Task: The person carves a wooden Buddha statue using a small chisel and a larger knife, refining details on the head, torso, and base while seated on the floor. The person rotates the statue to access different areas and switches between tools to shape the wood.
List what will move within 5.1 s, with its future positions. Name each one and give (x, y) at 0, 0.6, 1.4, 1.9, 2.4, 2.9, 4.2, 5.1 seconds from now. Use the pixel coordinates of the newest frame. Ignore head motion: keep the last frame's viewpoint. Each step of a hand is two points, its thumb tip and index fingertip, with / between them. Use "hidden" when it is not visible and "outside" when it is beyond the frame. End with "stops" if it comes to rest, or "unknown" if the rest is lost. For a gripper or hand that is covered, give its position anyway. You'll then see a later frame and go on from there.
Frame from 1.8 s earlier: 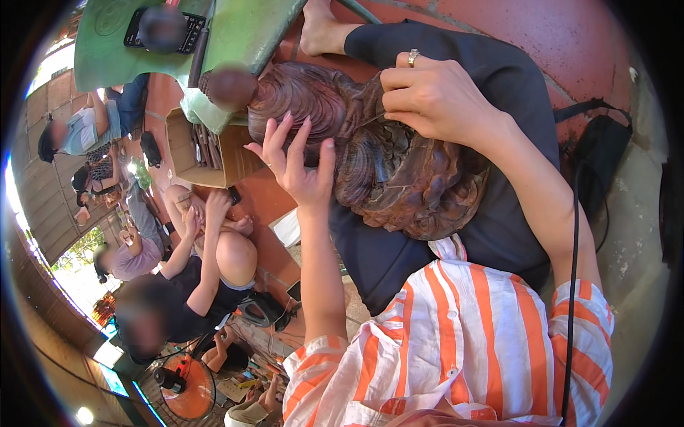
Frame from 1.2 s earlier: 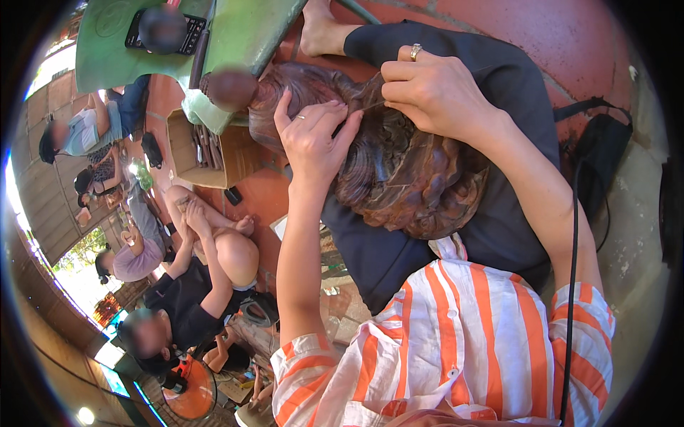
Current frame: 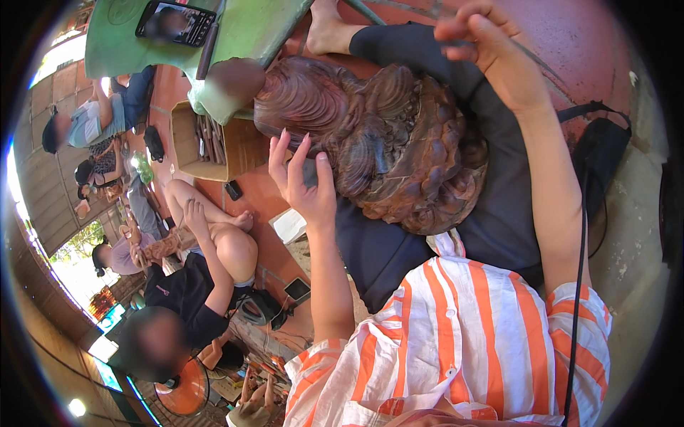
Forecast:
dark wooden Buddha statue: (361, 135) (357, 134) (358, 132) (357, 132) (357, 133) hidden (350, 145) (375, 129)
thin metal carving chisel: (461, 67) (426, 91) (430, 103) (431, 107) (428, 104) (429, 94) (488, 186) (343, 253)
left hand: (322, 155)/(310, 138) (343, 136)/(320, 111) (342, 136)/(321, 111) (340, 134)/(321, 110) (333, 133)/(319, 109) unknown
right hand: (469, 14)/(443, 15) (387, 109)/(386, 110) (394, 116)/(387, 108) (394, 122)/(385, 114) (392, 116)/(384, 112) (389, 108)/(385, 110) (446, 184)/(452, 195) (471, 90)/(464, 84)

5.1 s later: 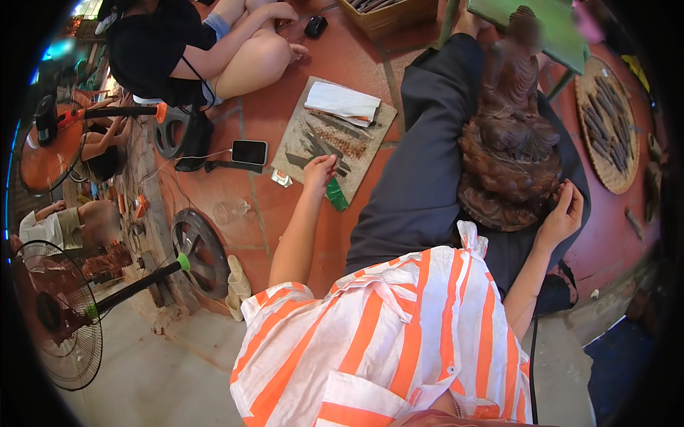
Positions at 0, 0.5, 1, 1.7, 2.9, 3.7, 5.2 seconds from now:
dark wooden Buddha statue: (510, 133) (510, 132) (511, 133) (511, 132) (519, 128) (538, 131) (507, 136)
thin metal carving chisel: (329, 164) (331, 149) (324, 145) (324, 145) hidden hidden hidden
wide flat steel carving knife: (303, 163) (303, 163) (303, 163) (305, 167) (313, 147) (587, 179) (577, 148)
left hand: (333, 153)/(331, 155) (356, 153)/(356, 159) (319, 162)/(319, 166) (338, 165)/(333, 176) (313, 139)/(314, 143) (526, 163)/(522, 169) (501, 156)/(475, 105)
right hand: (568, 185)/(566, 179) (567, 180)/(566, 173) (566, 178)/(565, 172) (566, 177)/(564, 171) (560, 180)/(563, 177) (524, 184)/(518, 177) (523, 121)/(530, 116)

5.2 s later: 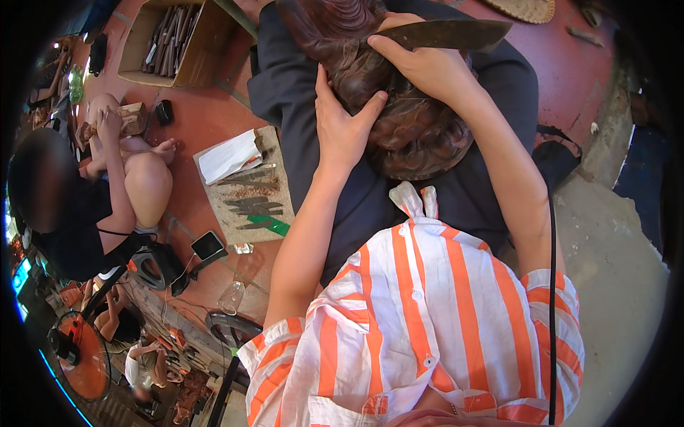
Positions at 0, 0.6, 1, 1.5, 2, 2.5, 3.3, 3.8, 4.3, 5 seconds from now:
wide flat steel carving knife: (440, 35) (437, 21) (435, 22) (437, 14) (442, 14) (426, 11) (435, 3) (430, 11) (439, 24) (431, 43)
right hand: (372, 44)/(379, 29) (379, 37)/(382, 26) (368, 41)/(375, 27) (383, 33)/(388, 30) (382, 36)/(390, 34) (370, 42)/(375, 32) (380, 33)/(381, 23) (379, 37)/(380, 25) (386, 42)/(384, 27) (376, 49)/(380, 40)

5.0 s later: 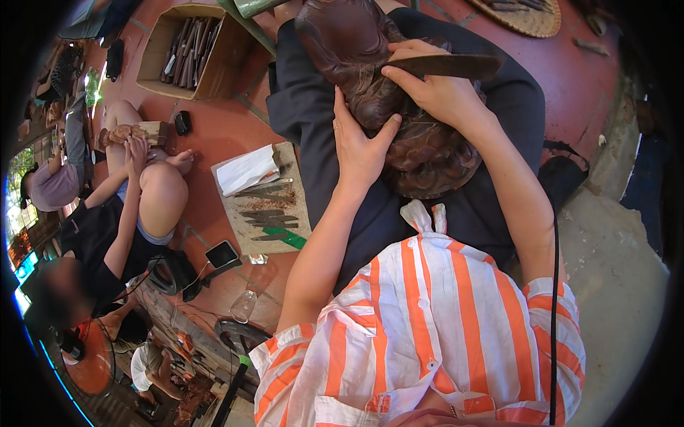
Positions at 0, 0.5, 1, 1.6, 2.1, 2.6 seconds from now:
wide flat steel carving knife: (442, 66) (435, 79) (433, 72) (509, 62) (511, 81) (425, 53)
right hand: (390, 72)/(394, 62) (389, 78)/(393, 68) (388, 75)/(391, 64) (453, 54)/(451, 47) (471, 68)/(470, 64) (413, 65)/(417, 58)

